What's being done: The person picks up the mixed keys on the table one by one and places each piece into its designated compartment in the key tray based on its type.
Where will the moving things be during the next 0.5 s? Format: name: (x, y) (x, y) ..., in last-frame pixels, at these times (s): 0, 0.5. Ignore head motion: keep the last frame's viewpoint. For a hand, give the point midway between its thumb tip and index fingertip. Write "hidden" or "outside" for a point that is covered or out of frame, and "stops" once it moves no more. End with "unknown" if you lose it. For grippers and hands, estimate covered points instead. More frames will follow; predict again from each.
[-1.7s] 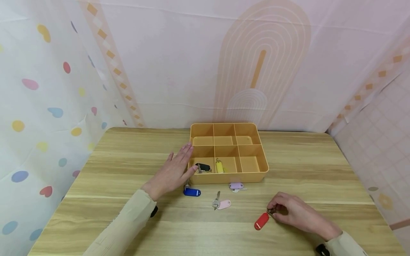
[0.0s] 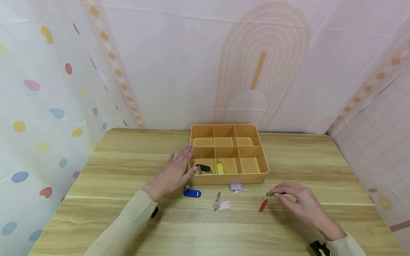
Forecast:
key with red tag: (265, 201) (262, 189)
right hand: (263, 193) (259, 181)

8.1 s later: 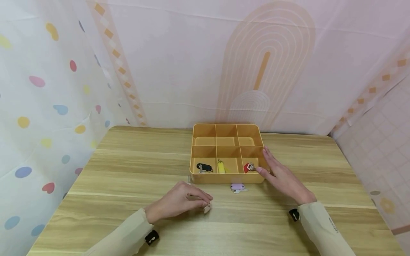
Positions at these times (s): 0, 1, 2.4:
key with pink tag: (208, 208) (200, 186) (200, 140)
left hand: (199, 203) (192, 181) (192, 136)

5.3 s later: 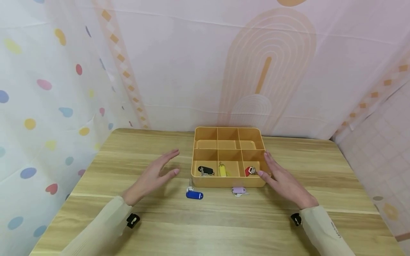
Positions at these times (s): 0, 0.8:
left hand: (170, 160) (173, 184)

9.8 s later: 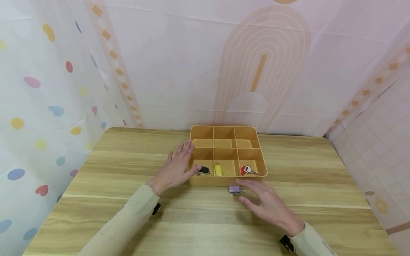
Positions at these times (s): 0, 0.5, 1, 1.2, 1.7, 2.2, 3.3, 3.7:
key with purple tag: (234, 190) (234, 190) (238, 199) (239, 200) (240, 202) (239, 204) (247, 196) (249, 190)
right hand: (228, 189) (222, 192) (225, 199) (226, 201) (225, 205) (227, 203) (237, 193) (241, 187)

